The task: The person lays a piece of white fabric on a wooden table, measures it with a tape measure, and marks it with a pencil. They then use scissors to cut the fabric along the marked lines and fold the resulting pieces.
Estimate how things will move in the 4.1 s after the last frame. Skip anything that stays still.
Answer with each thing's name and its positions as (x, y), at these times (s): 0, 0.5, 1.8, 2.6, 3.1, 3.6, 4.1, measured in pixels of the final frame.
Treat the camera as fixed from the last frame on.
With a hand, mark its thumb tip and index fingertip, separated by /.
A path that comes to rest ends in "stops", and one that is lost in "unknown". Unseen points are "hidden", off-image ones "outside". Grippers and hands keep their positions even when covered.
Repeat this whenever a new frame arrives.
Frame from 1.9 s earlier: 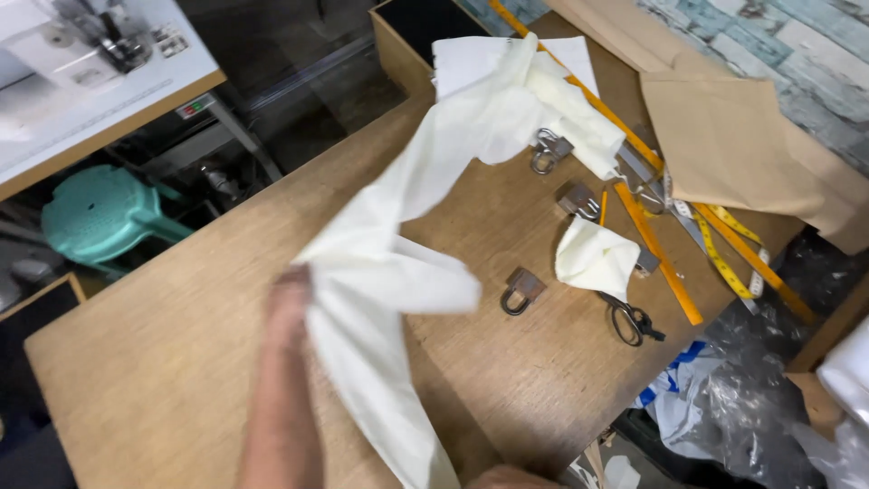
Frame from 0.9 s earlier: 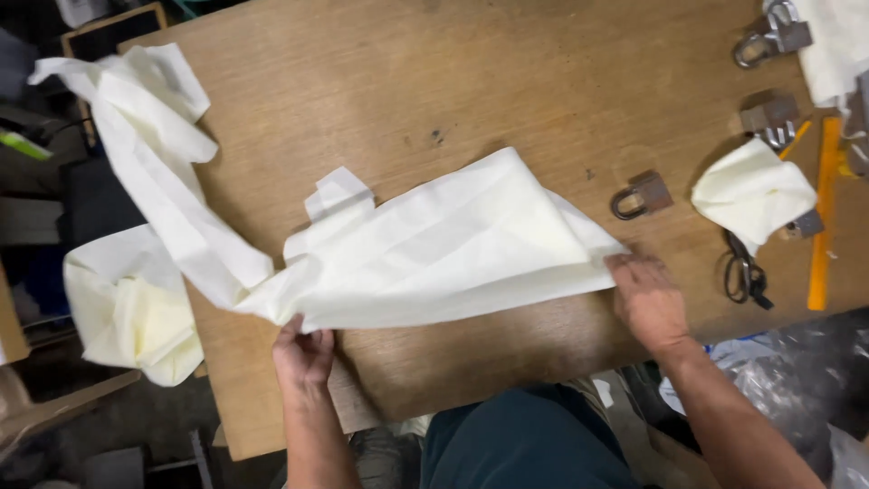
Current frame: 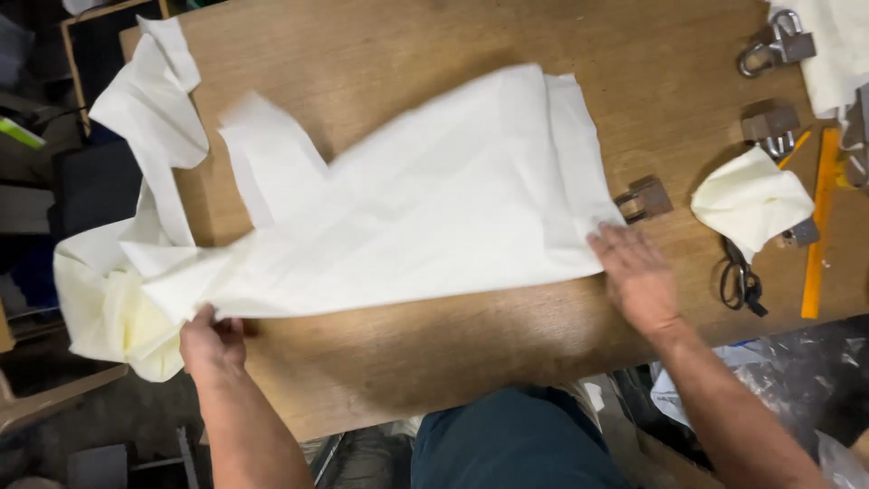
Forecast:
large white fabric piece: (407, 224) (434, 252) (460, 257) (445, 249) (446, 251) (453, 222) (468, 240)
brown padlock: (644, 200) (644, 200) (644, 200) (644, 200) (644, 200) (669, 192) (685, 151)
left hand: (204, 305)/(194, 315) (216, 349)/(224, 339) (221, 325)/(217, 317) (448, 317)/(444, 285) (390, 209)/(390, 205) (441, 293)/(432, 264) (460, 310)/(430, 278)
right hand: (608, 263)/(589, 239) (634, 298)/(613, 274) unknown

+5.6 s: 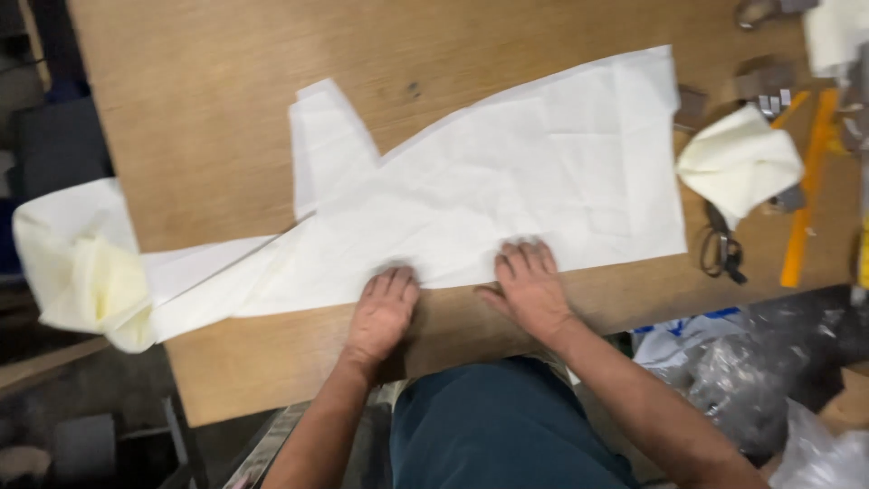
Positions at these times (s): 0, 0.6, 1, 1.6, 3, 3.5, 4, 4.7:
large white fabric piece: (462, 204) (469, 204) (467, 216) (471, 197) (454, 183) (456, 203) (458, 193) (441, 195)
brown padlock: (688, 109) (688, 109) (688, 109) (688, 109) (688, 109) (697, 96) (628, 112) (296, 261)
left hand: (411, 298)/(414, 283) (300, 286)/(291, 241) (249, 298)/(260, 291) (263, 250)/(254, 254) unknown
right hand: (482, 292)/(496, 256) (587, 263)/(573, 228) (654, 262)/(621, 233) (643, 191)/(649, 191) (680, 174)/(688, 174) (684, 98)/(691, 98) (612, 173)/(611, 140) (299, 278)/(288, 239)

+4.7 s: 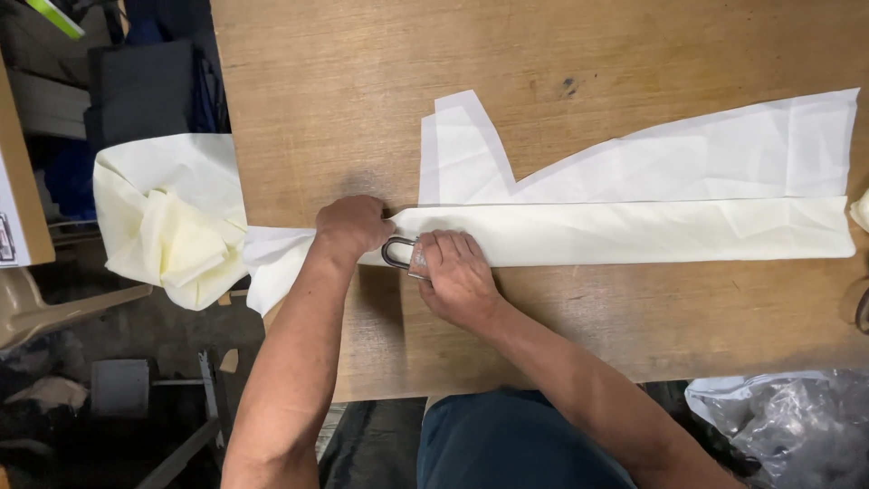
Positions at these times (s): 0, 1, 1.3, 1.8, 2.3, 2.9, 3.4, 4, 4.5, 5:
large white fabric piece: (597, 211) (587, 211) (586, 212) (581, 202) (604, 212) (595, 198) (602, 196) (596, 186) (604, 197) (604, 197)
brown padlock: (410, 255) hidden hidden (416, 246) (391, 256) stops
left hand: (387, 226)/(379, 216) (408, 238)/(408, 234) (405, 248)/(408, 246) (405, 221)/(407, 212) (471, 253)/(464, 216) unknown
right hand: (423, 277)/(423, 236) (497, 238)/(504, 203) (511, 239)/(506, 231) (519, 240)/(512, 220) (517, 249)/(522, 210) (796, 224)/(829, 184) (809, 210)/(829, 207) (812, 199)/(817, 194) outside outside

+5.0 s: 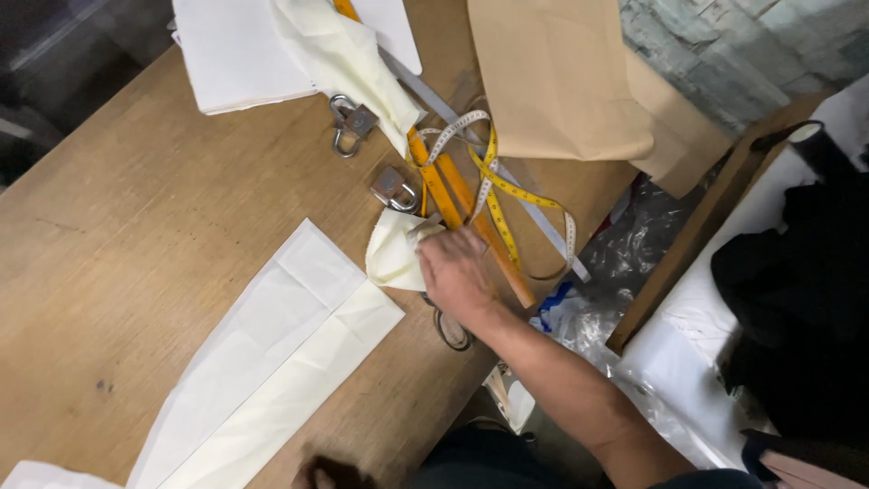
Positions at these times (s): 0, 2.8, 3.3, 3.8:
yellow tape measure: (489, 177) (291, 379) (259, 423) outside
right hand: (419, 255)/(423, 253) (445, 233)/(431, 208) (386, 202)/(386, 195) unknown

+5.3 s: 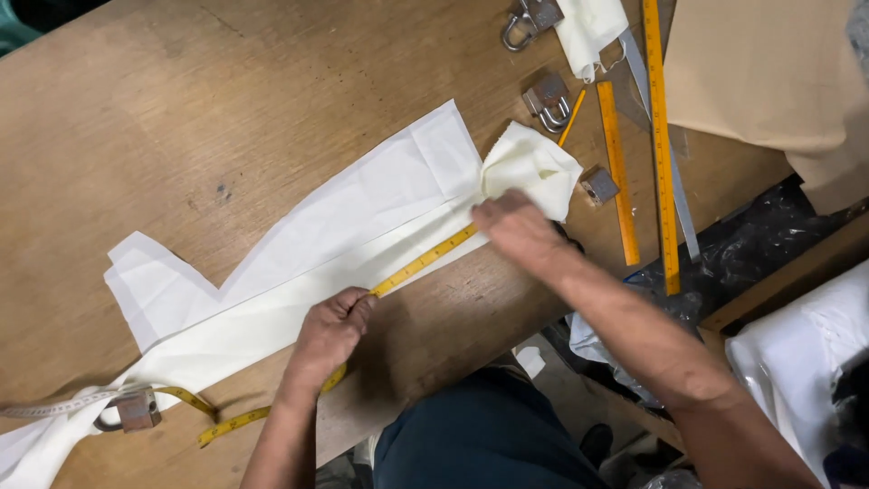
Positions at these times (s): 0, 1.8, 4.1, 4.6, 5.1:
yellow tape measure: (380, 288) (309, 300) hidden hidden (322, 296)
yellow pencil: (572, 117) (572, 117) (572, 117) (584, 103) (413, 234)
left hand: (370, 301)/(380, 309) (153, 384)/(153, 380) unknown

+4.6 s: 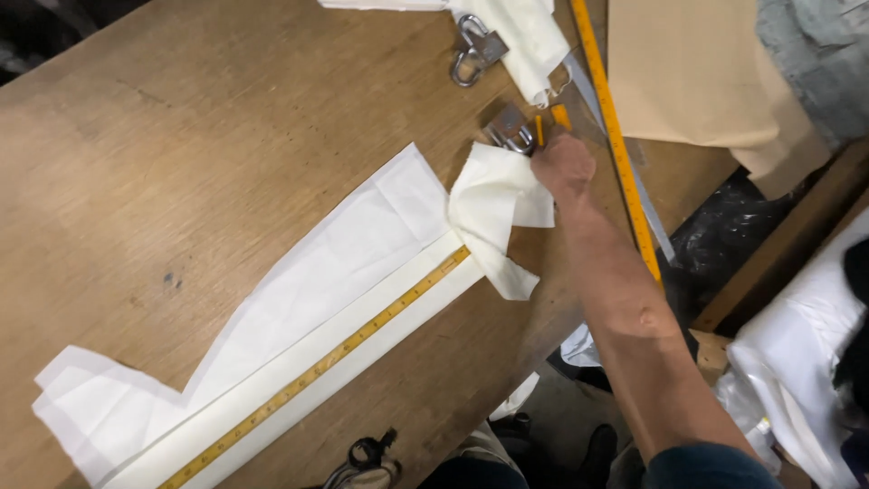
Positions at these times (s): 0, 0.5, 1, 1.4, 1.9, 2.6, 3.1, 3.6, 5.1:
yellow tape measure: hidden (298, 383) (280, 401) (275, 407) (251, 440) (540, 194) (670, 73) (540, 184) hidden
black-handled scissors: (360, 465) (360, 465) (360, 465) (360, 465) (360, 465) (360, 465) (360, 465) (360, 465) outside
yellow pencil: (539, 132) (389, 304) outside outside outside (755, 181) (794, 147) (528, 278) (507, 273)
right hand: (541, 145)/(552, 152) (393, 328)/(378, 303) outside outside outside (696, 139)/(674, 144) (729, 109)/(721, 113) (508, 297)/(514, 265) unknown

